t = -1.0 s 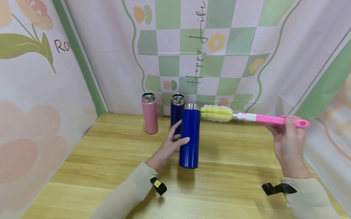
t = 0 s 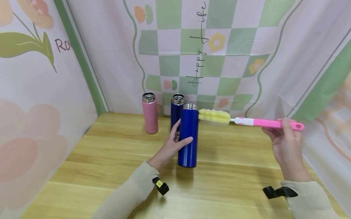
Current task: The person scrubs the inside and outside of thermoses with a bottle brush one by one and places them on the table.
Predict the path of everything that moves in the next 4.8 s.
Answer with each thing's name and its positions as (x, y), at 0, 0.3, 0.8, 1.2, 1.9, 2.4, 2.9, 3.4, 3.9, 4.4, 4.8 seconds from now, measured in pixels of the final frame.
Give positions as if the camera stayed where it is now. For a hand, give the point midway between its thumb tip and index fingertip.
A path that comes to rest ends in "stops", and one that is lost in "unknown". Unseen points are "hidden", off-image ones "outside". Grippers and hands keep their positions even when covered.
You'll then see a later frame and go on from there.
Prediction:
blue thermos: (188, 137) (188, 134) (189, 132) (187, 130) (186, 133) (188, 135) (190, 135) (189, 128) (186, 123) (184, 121) (185, 121)
pink-handled yellow sponge bottle brush: (251, 122) (249, 129) (248, 136) (247, 142) (246, 130) (250, 123) (252, 120) (250, 128) (245, 142) (241, 143) (235, 144)
left hand: (192, 127) (191, 125) (189, 123) (186, 121) (190, 126) (191, 127) (193, 127) (190, 121) (187, 117) stops
right hand: (287, 121) (285, 125) (283, 127) (280, 129) (280, 125) (286, 121) (289, 120) (285, 123) (276, 129) (273, 131) (267, 133)

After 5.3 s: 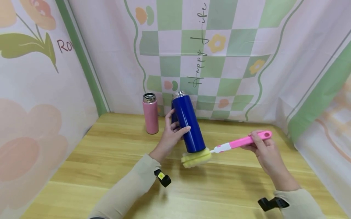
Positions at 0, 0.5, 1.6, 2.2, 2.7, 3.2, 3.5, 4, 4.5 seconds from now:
blue thermos: (189, 123) (187, 125) (185, 122) (188, 123) (190, 126) (195, 125) (198, 124) (204, 123) (206, 120)
pink-handled yellow sponge bottle brush: (227, 147) (233, 147) (225, 147) (223, 146) (229, 148) (237, 150) (242, 152) (251, 153) (253, 151)
left hand: (189, 117) (188, 119) (187, 117) (188, 118) (191, 120) (202, 124) (205, 125) (210, 123) (212, 120)
right hand: (257, 136) (264, 136) (256, 137) (253, 136) (259, 137) (267, 138) (271, 140) (282, 141) (286, 141)

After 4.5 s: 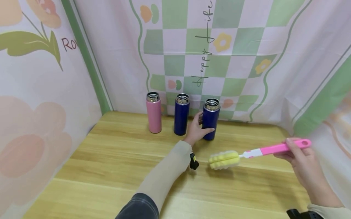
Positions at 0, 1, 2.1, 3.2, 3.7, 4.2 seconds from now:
pink-handled yellow sponge bottle brush: (258, 153) (260, 151) (261, 150) (260, 143) (259, 140) (256, 145)
left hand: (216, 120) (217, 119) (214, 121) (198, 138) (185, 139) (179, 137)
right hand: (292, 143) (294, 142) (297, 141) (293, 139) (283, 146) (274, 155)

